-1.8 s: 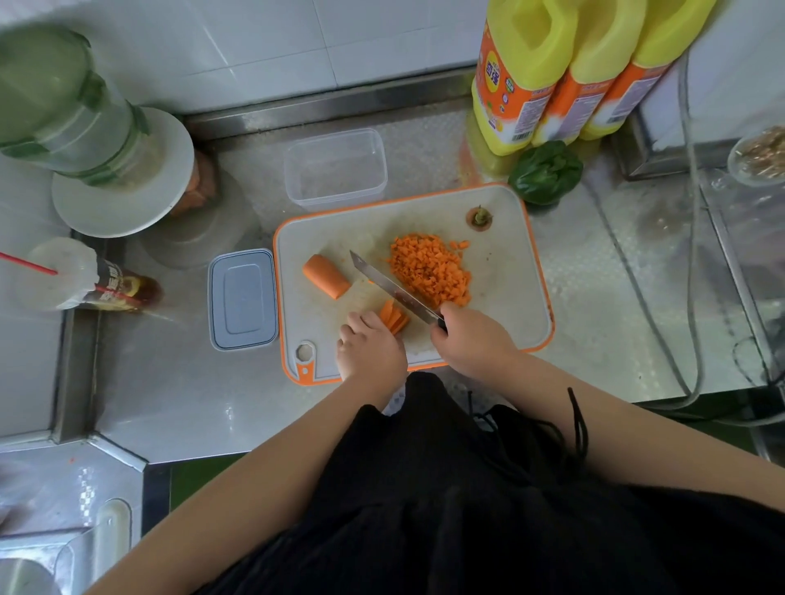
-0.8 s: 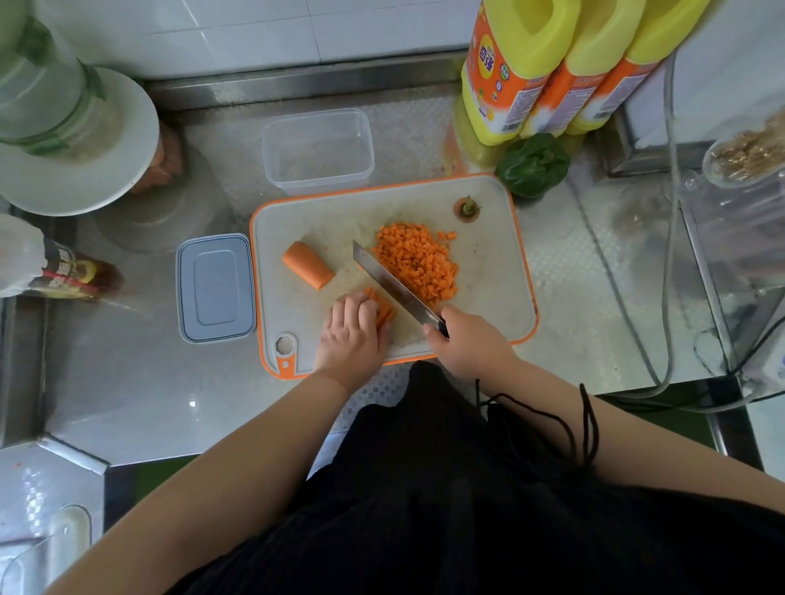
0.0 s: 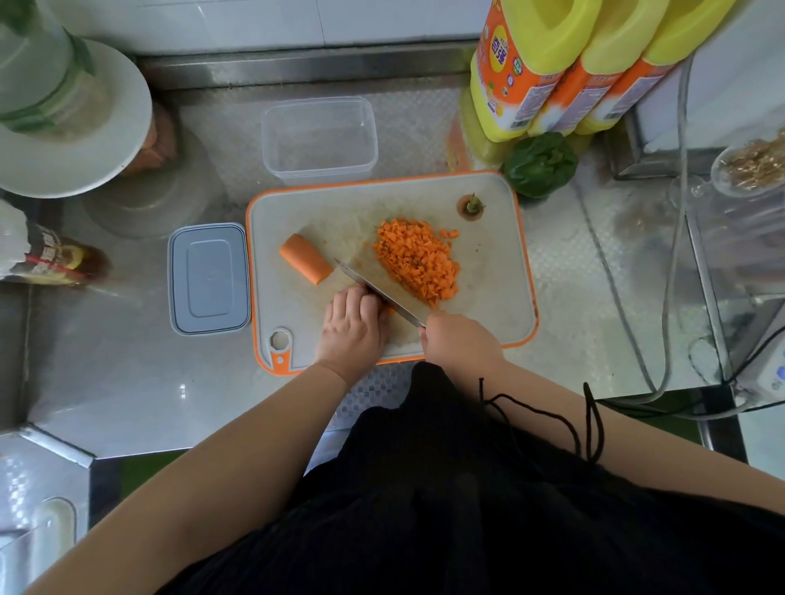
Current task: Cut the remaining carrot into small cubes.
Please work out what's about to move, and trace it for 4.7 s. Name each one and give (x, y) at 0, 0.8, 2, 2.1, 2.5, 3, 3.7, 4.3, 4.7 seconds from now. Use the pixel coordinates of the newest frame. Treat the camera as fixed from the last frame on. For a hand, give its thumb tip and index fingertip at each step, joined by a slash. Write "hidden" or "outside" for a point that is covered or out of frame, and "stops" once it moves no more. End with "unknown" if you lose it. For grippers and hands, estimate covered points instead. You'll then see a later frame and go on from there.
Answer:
steel cleaver with black handle: (381, 294) (380, 300) (376, 299) (373, 298) (388, 284) (370, 302) (380, 287) (358, 300) (382, 291)
bunch of carrot sticks: (379, 308) (379, 311) (376, 315) (378, 315) (377, 318) (376, 320) (371, 320) stops
left hand: (378, 306)/(371, 306) (377, 316)/(362, 314) (375, 317)/(364, 314) (374, 316)/(364, 312) (374, 316)/(363, 315) (371, 321)/(358, 319) stops
right hand: (429, 330)/(430, 334) (421, 329)/(434, 340) (419, 332)/(426, 341) (421, 333)/(422, 340) (415, 319)/(432, 332) (413, 332)/(423, 344) (414, 322)/(431, 336) (407, 341)/(409, 351) (413, 322)/(429, 338)

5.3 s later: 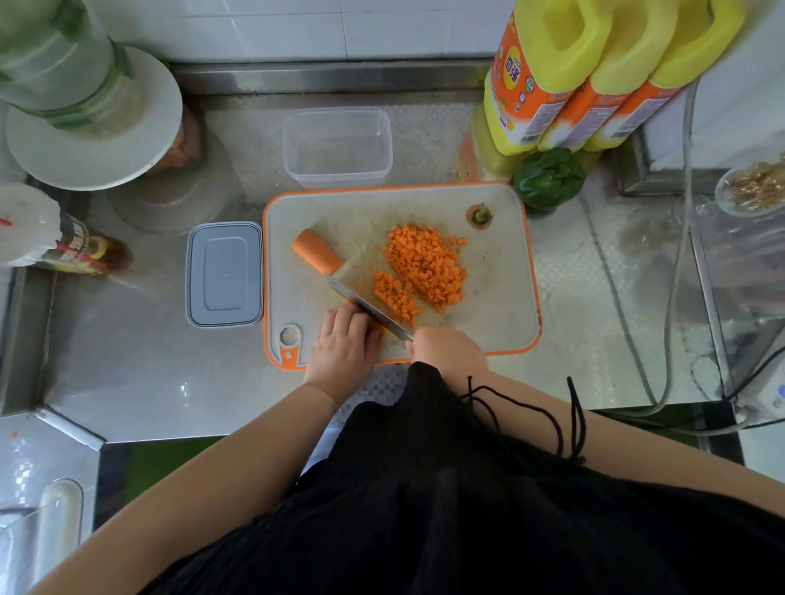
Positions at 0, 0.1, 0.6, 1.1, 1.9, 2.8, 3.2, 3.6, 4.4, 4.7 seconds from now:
steel cleaver with black handle: (369, 308) (367, 307) (378, 298) (367, 310) (365, 303) (358, 290) (363, 310) (353, 312) stops
left hand: (373, 325)/(363, 324) (373, 325)/(364, 323) (370, 325)/(361, 325) (369, 326)/(358, 326) (364, 325)/(356, 328) (365, 330)/(360, 332) (364, 331)/(357, 333) (362, 332)/(356, 332) (363, 340)/(357, 338) (364, 339)/(360, 336)
right hand: (416, 345)/(418, 355) (419, 347)/(418, 354) (415, 330)/(437, 348) (411, 341)/(416, 353) (403, 334)/(421, 351) (392, 324)/(410, 335) (402, 338)/(422, 353) (403, 343)/(411, 354) (391, 338)/(414, 353) (391, 341)/(406, 353)

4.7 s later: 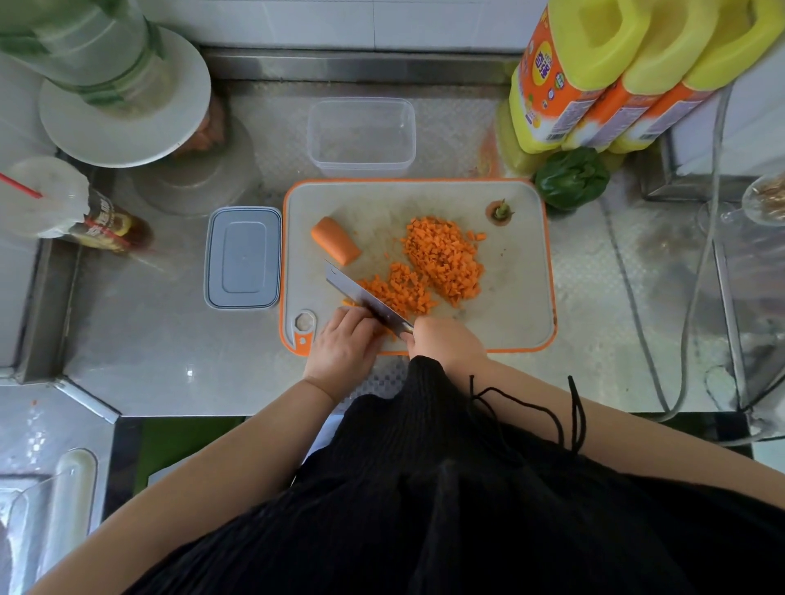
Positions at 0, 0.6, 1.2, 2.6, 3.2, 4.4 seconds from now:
steel cleaver with black handle: (368, 301) (368, 284) (356, 300) (375, 275) (416, 255) (461, 237)
left hand: (377, 330)/(373, 326) (375, 332)/(372, 327) (376, 328)/(372, 328) (361, 327)/(363, 322) (359, 319)/(377, 275) (386, 302)/(392, 299)
right hand: (405, 333)/(419, 346) (401, 320)/(421, 336) (402, 336)/(410, 340) (406, 312)/(422, 330) (429, 295)/(453, 328) (477, 300)/(497, 310)

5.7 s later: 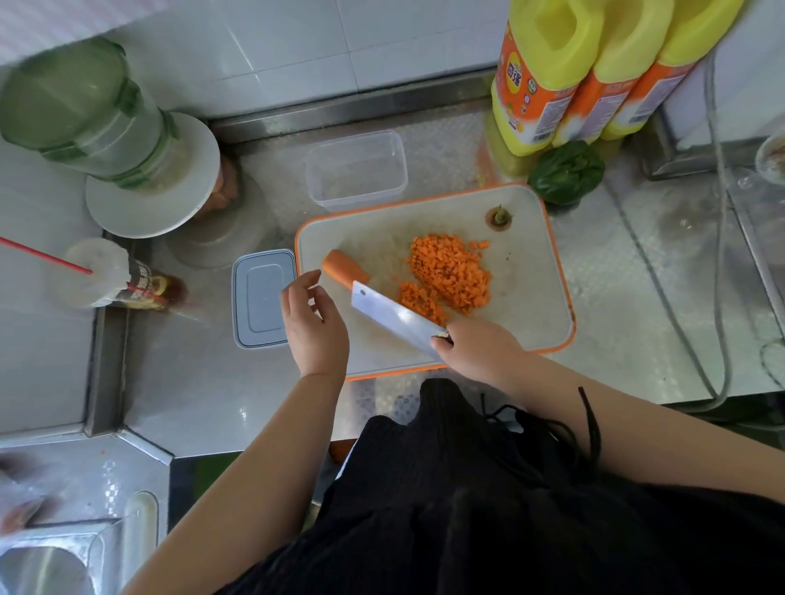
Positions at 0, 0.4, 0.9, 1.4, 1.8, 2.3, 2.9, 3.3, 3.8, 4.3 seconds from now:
steel cleaver with black handle: (399, 319) (440, 284) (412, 286) (422, 315) (444, 288) (449, 288) (485, 278) (508, 270) (507, 238) (459, 237)
pile of diced carrot: (449, 270) (454, 263) (451, 265) (450, 269) (453, 258) (455, 253) (463, 248) (452, 272) stops
left hand: (313, 293)/(318, 276) (329, 303)/(337, 288) (347, 306)/(359, 294) (339, 306)/(351, 291) (335, 296)/(344, 277) (474, 313)/(470, 272) (483, 289)/(480, 250) (428, 257)/(423, 236) (431, 252)/(439, 245) (369, 263)/(348, 243)
right hand: (435, 333)/(459, 352) (469, 307)/(487, 328) (443, 308)/(463, 332) (461, 332)/(488, 349) (480, 303)/(504, 315) (483, 320)/(508, 295) (509, 326)/(543, 297) (555, 327)/(580, 311) (542, 290)/(576, 285) (493, 294)/(520, 277)

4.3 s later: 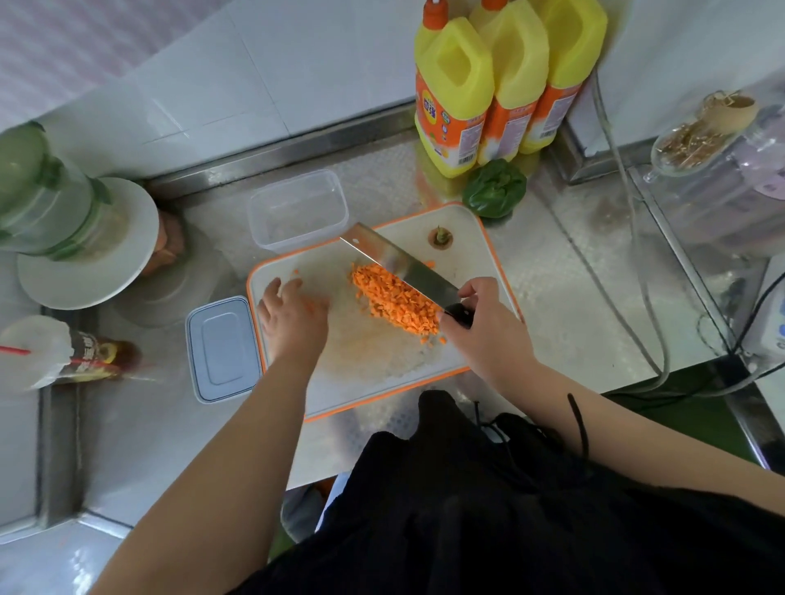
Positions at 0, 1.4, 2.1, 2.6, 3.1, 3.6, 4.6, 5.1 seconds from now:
steel cleaver with black handle: (400, 264) (366, 285) (357, 284) (392, 293) (356, 327) (351, 330) (343, 334) (367, 345)
thick carrot chunk: (309, 304) (278, 337) (344, 367) (364, 370) (351, 363) (357, 350) (365, 356) (360, 357)
left hand: (322, 299)/(299, 282) (298, 328)/(274, 327) (356, 353)/(315, 329) (345, 316)/(339, 289) (359, 385)/(343, 362) (355, 355)/(355, 350) (355, 352)/(352, 350) (332, 328)/(331, 324)
right hand: (440, 313)/(463, 293) (372, 318)/(377, 325) (404, 304)/(415, 319) (425, 317)/(443, 305) (401, 341)/(413, 350) (407, 354)/(404, 359) (406, 353)/(400, 356) (405, 352)/(400, 349)

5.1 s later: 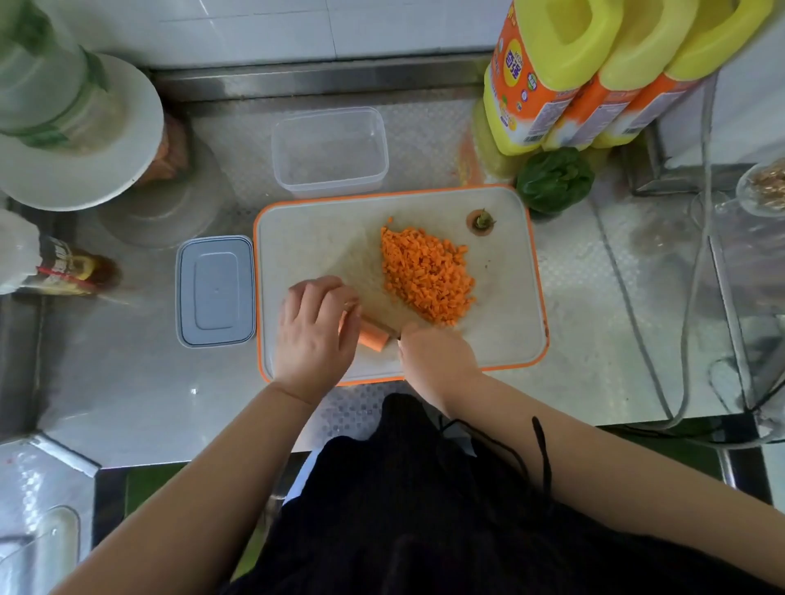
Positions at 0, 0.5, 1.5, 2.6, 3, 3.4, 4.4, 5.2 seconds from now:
steel cleaver with black handle: (378, 324) (376, 331) (361, 320) (373, 326) (345, 322) (358, 304) (347, 314) (357, 316)
left hand: (348, 300)/(347, 295) (392, 292)/(374, 298) (360, 330)/(359, 332) (376, 318)/(358, 304) (399, 301)/(364, 314) (352, 324)/(349, 322) (357, 337)/(356, 334) (367, 346)/(351, 333)
right hand: (418, 341)/(412, 336) (420, 349)/(407, 331) (423, 348)/(420, 354) (415, 338)/(408, 344) (412, 337)/(401, 314) (405, 330)/(422, 344) (420, 336)/(420, 352) (412, 339)/(420, 351)

